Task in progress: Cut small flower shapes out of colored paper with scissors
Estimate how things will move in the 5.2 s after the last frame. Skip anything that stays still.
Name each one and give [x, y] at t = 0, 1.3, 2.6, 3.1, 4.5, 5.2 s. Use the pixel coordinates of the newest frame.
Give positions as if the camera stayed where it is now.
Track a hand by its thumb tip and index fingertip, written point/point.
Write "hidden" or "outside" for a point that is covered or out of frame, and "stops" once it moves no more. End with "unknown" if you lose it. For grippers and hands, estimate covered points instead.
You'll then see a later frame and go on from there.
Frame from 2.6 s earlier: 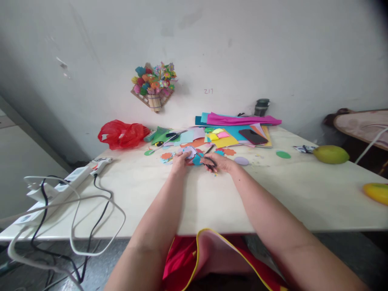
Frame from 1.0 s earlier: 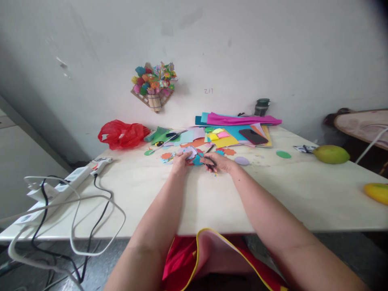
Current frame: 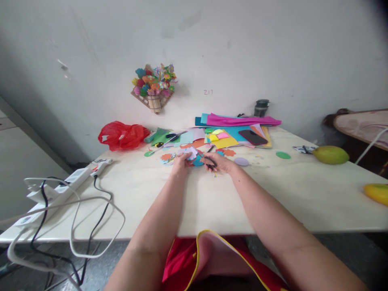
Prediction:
lavender paper flower: [191, 153] [194, 153] [196, 154] [196, 154] [199, 159] [194, 153]
left hand: [193, 152]/[189, 152] [194, 153]/[190, 152] [196, 153]/[190, 157] [195, 153]/[190, 157] [201, 160]/[198, 159] [195, 155]/[192, 155]
right hand: [196, 161]/[204, 163] [197, 158]/[204, 161] [197, 159]/[205, 162] [194, 161]/[204, 161] [203, 158]/[204, 152] [198, 158]/[206, 160]

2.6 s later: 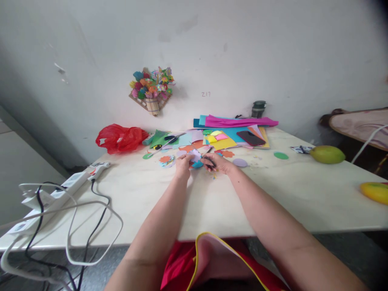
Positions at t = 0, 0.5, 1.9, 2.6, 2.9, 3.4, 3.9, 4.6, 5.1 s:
left hand: [194, 155]/[189, 159] [194, 155]/[189, 159] [200, 161]/[197, 161] [194, 157]/[191, 157] stops
right hand: [196, 161]/[204, 163] [193, 163]/[202, 162] [202, 160]/[203, 154] [197, 160]/[205, 162] [197, 163]/[204, 164] stops

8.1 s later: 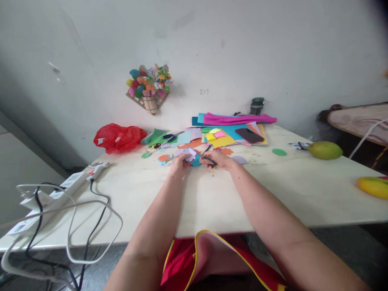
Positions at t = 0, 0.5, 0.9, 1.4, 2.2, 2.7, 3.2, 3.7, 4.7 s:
black-handled scissors: [202, 155] [203, 154] [202, 154] [201, 155] [200, 156] [208, 146] [207, 149] [206, 149] [203, 154]
lavender paper flower: [190, 154] [192, 152] [192, 152] [192, 152] [192, 152] [195, 156] [197, 159] [195, 155] [191, 153]
left hand: [191, 154]/[187, 152] [192, 153]/[189, 152] [193, 152]/[189, 152] [193, 154]/[190, 154] [193, 152]/[189, 155] [197, 156]/[192, 155] [199, 160]/[196, 159] [196, 157]/[193, 156] [192, 155]/[187, 154]
right hand: [197, 164]/[201, 162] [193, 160]/[202, 160] [191, 157]/[201, 159] [189, 156]/[197, 159] [188, 157]/[194, 158] [197, 151]/[204, 148] [202, 156]/[202, 149] [199, 156]/[201, 150] [196, 162]/[205, 164]

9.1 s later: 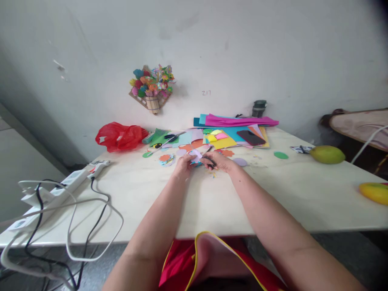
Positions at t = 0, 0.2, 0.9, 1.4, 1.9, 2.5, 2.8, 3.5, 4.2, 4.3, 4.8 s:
black-handled scissors: [204, 155] [203, 154] [204, 155] [209, 147] [207, 151] [208, 151] [206, 154] stops
lavender paper flower: [195, 156] [196, 156] [195, 156] [200, 163] [201, 164] [195, 155] [192, 153] stops
left hand: [196, 156]/[194, 154] [196, 156]/[194, 154] [196, 156]/[191, 156] [201, 163]/[198, 161] [202, 165]/[199, 163] [196, 158]/[193, 157] [193, 155]/[189, 155] stops
right hand: [194, 162]/[202, 162] [194, 161]/[203, 162] [196, 161]/[205, 162] [200, 155]/[204, 151] [202, 158]/[203, 152] [198, 155]/[204, 155] [196, 156]/[203, 161] [194, 163]/[204, 164] stops

